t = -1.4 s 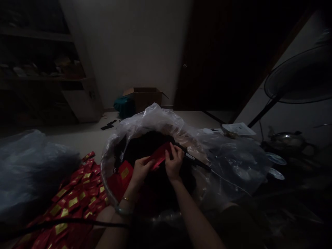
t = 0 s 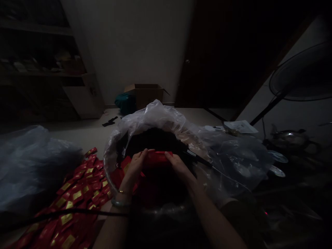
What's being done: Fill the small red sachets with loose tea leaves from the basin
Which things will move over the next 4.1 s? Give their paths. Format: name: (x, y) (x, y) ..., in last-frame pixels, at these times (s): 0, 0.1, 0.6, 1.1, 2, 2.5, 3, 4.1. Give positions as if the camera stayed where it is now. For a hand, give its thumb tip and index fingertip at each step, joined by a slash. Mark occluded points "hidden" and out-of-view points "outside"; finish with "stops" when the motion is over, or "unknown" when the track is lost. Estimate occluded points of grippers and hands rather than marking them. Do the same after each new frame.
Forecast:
red sachet with gold label: (156, 158) (156, 157) (159, 157) (156, 160) (152, 161) (151, 160) (150, 160) (147, 156)
left hand: (149, 148)/(154, 150) (149, 148)/(154, 149) (157, 164)/(156, 145) (155, 163)/(157, 156) (150, 166)/(153, 155) (152, 163)/(152, 153) (151, 163)/(152, 157) (149, 160)/(146, 152)

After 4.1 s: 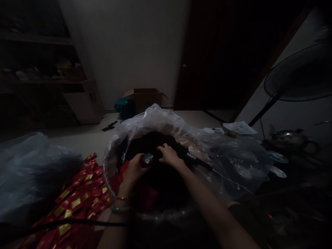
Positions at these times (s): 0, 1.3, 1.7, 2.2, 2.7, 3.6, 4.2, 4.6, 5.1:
red sachet with gold label: (147, 160) (148, 158) (147, 160) (149, 154) (150, 159) (150, 158) (153, 164) stops
left hand: (148, 165)/(146, 156) (150, 162)/(148, 154) (148, 163)/(148, 153) (154, 163)/(154, 158) (160, 168)/(158, 162) (156, 159)/(155, 155) (152, 155)/(151, 155) stops
right hand: (160, 161)/(156, 151) (154, 150)/(148, 146) (148, 165)/(148, 167) (153, 150)/(151, 147) (151, 156)/(152, 160) (156, 152)/(155, 144) (154, 155)/(154, 151) (155, 161)/(157, 161) (154, 160)/(153, 161)

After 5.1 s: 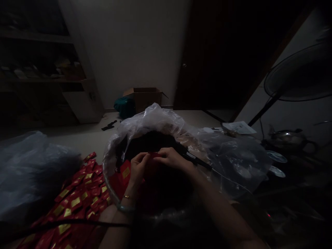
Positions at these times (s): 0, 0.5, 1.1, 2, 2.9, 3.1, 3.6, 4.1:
left hand: (151, 154)/(150, 155) (149, 153)/(149, 156) (149, 153)/(149, 155) (155, 159)/(155, 155) (161, 167)/(156, 161) (160, 167)/(156, 160) (158, 162)/(155, 160) (155, 157)/(155, 155)
right hand: (154, 159)/(153, 160) (153, 155)/(155, 149) (154, 151)/(157, 149) (154, 156)/(154, 154) (156, 164)/(153, 165) (154, 163)/(154, 165) (155, 160)/(156, 161) (155, 154)/(157, 153)

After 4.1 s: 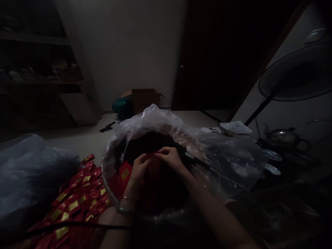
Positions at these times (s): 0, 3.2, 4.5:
red sachet with gold label: (154, 164) hidden (156, 172)
black handheld heat sealer: (196, 160) (170, 160) (195, 164)
right hand: (154, 155)/(156, 154) (161, 163)/(159, 158) (157, 160)/(157, 160)

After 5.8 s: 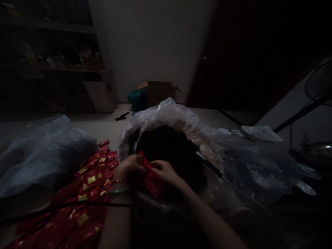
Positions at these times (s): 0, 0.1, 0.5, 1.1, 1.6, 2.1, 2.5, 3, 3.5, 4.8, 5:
red sachet with gold label: (146, 167) (146, 167) (146, 167) (157, 151) (159, 154) (163, 149) (162, 151) (164, 149) (165, 153) (163, 150) (161, 148)
right hand: (151, 170)/(148, 165) (153, 170)/(149, 166) (154, 167)/(150, 165) (162, 155)/(160, 154) (162, 150)/(159, 138) (161, 149)/(164, 144) (162, 150)/(168, 147) (166, 150)/(165, 148) (166, 153)/(159, 152) (163, 139)/(161, 152) (168, 137)/(161, 146)

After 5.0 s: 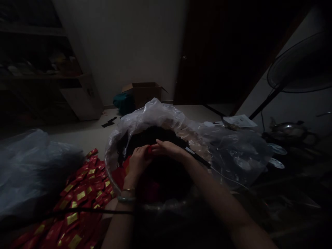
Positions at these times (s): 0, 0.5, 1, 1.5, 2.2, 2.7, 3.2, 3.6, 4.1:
red sachet with gold label: (149, 151) (143, 152) (148, 153) (149, 153) (143, 154) (144, 153) (142, 153) (140, 157) (142, 157)
left hand: (149, 157)/(150, 146) (145, 156)/(141, 144) (147, 158)/(148, 146) (150, 156)/(151, 153) (146, 152)/(148, 153) (148, 153)/(147, 154) (145, 152)/(144, 155) (142, 154)/(143, 155) (144, 157)/(144, 156)
right hand: (155, 138)/(150, 149) (154, 175)/(148, 156) (167, 154)/(162, 149) (156, 143)/(158, 138) (149, 148)/(147, 140) (147, 148)/(144, 146) (147, 155)/(142, 154) (153, 146)/(150, 145) (156, 165)/(153, 159)

